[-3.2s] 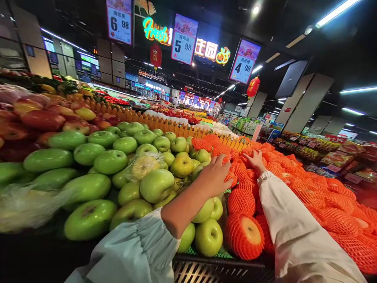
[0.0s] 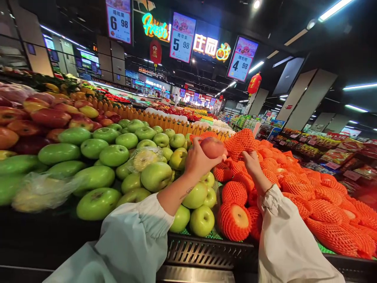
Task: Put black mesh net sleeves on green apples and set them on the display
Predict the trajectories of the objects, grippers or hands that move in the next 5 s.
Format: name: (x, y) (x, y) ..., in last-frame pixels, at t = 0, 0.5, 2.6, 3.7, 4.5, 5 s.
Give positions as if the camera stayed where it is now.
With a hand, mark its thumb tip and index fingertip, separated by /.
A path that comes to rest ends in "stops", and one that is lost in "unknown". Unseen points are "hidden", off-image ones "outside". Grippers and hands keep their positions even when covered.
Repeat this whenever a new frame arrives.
red apple: (213, 147) (213, 145) (222, 154) (236, 151) (232, 156) (229, 160)
orange foam net sleeve: (240, 144) (237, 151) (230, 156) (238, 151) (232, 156) (228, 160)
left hand: (221, 158)/(203, 140) (221, 156)/(208, 134) (227, 170)/(216, 138) (228, 154)/(224, 155) (221, 170)/(220, 138) (228, 179)/(224, 143)
right hand: (239, 151)/(241, 155) (228, 156)/(229, 150) (232, 164)/(233, 146) (231, 166)/(252, 143) (230, 167)/(243, 144) (232, 167)/(233, 146)

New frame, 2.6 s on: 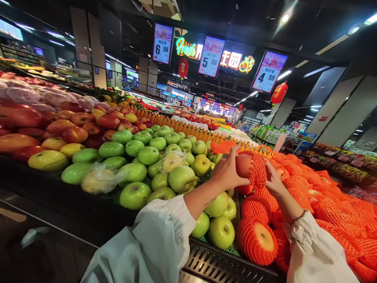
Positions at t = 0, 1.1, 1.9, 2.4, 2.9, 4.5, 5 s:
red apple: (245, 165) (261, 164) (256, 168) (253, 172) (255, 168) (290, 160) (311, 176)
orange foam net sleeve: (256, 168) (265, 164) (259, 168) (253, 172) (256, 168) (292, 159) (309, 174)
left hand: (250, 182)/(240, 149) (253, 166)/(248, 167) (244, 182)/(244, 148) (251, 192)/(247, 155) (251, 187)/(246, 155) (249, 182)/(244, 156) (246, 180)/(244, 160)
right hand: (255, 177)/(256, 158) (253, 179)/(279, 157) (253, 180)/(269, 158) (256, 181)/(256, 159) (265, 170)/(262, 157) (275, 157)/(300, 156) (292, 171)/(320, 175)

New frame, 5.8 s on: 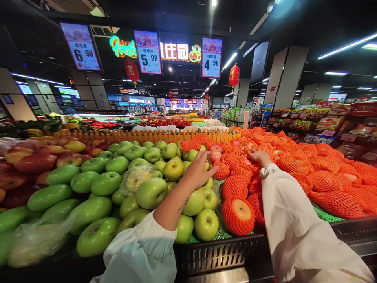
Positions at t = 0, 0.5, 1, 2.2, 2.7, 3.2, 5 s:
red apple: (216, 157) (216, 157) (216, 157) (209, 152) (209, 152) (213, 124) (211, 165)
left hand: (217, 168)/(213, 155) (220, 176)/(218, 169) (222, 179)/(217, 174) (222, 179)/(216, 177) (223, 179)/(216, 177) (223, 178)/(217, 175) (224, 177)/(216, 151)
right hand: (247, 153)/(250, 149) (253, 139)/(261, 135) (209, 151)/(210, 147) (212, 154)/(213, 149) (215, 161)/(215, 152) (212, 130)/(223, 120) unknown

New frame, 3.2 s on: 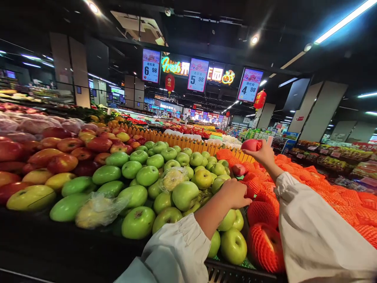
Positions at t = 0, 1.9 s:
red apple: (252, 146) (256, 186)
left hand: (253, 201)/(244, 196) (257, 201)/(250, 172)

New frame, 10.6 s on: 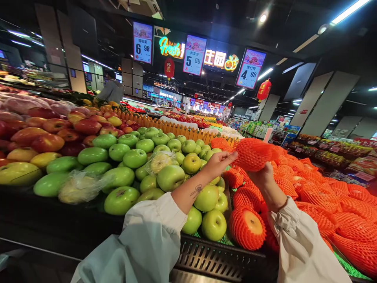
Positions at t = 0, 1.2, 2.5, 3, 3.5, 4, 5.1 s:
red apple: (253, 155) (241, 157) (237, 159) (237, 162) (240, 162) (238, 160) (249, 153)
orange foam net sleeve: (254, 154) (241, 156) (239, 159) (238, 162) (239, 160) (237, 158) (249, 152)
left hand: (241, 154)/(230, 164) (233, 155)/(229, 146) (233, 170)/(228, 151) (236, 177)/(230, 154) (246, 172)/(234, 154) (246, 171)/(231, 154) (229, 161)/(223, 155)
right hand: (262, 152)/(243, 143) (240, 161)/(238, 148) (265, 154)/(235, 151) (248, 153)/(248, 151) (246, 157)/(241, 158) (236, 168)/(240, 156) (250, 152)/(258, 148)

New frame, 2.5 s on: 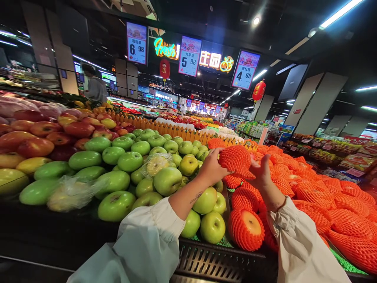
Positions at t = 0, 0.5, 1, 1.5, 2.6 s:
red apple: (234, 160) (234, 163) (238, 163) (236, 160) (246, 153)
orange foam net sleeve: (236, 160) (235, 163) (237, 160) (235, 158) (246, 152)
left hand: (231, 170)/(226, 151) (234, 177)/(227, 154) (243, 172)/(231, 155) (243, 172)/(229, 155) (227, 162)/(220, 155)
right hand: (262, 154)/(232, 152) (245, 154)/(245, 152) (244, 157)/(238, 158) (234, 168)/(237, 156) (247, 152)/(255, 148)

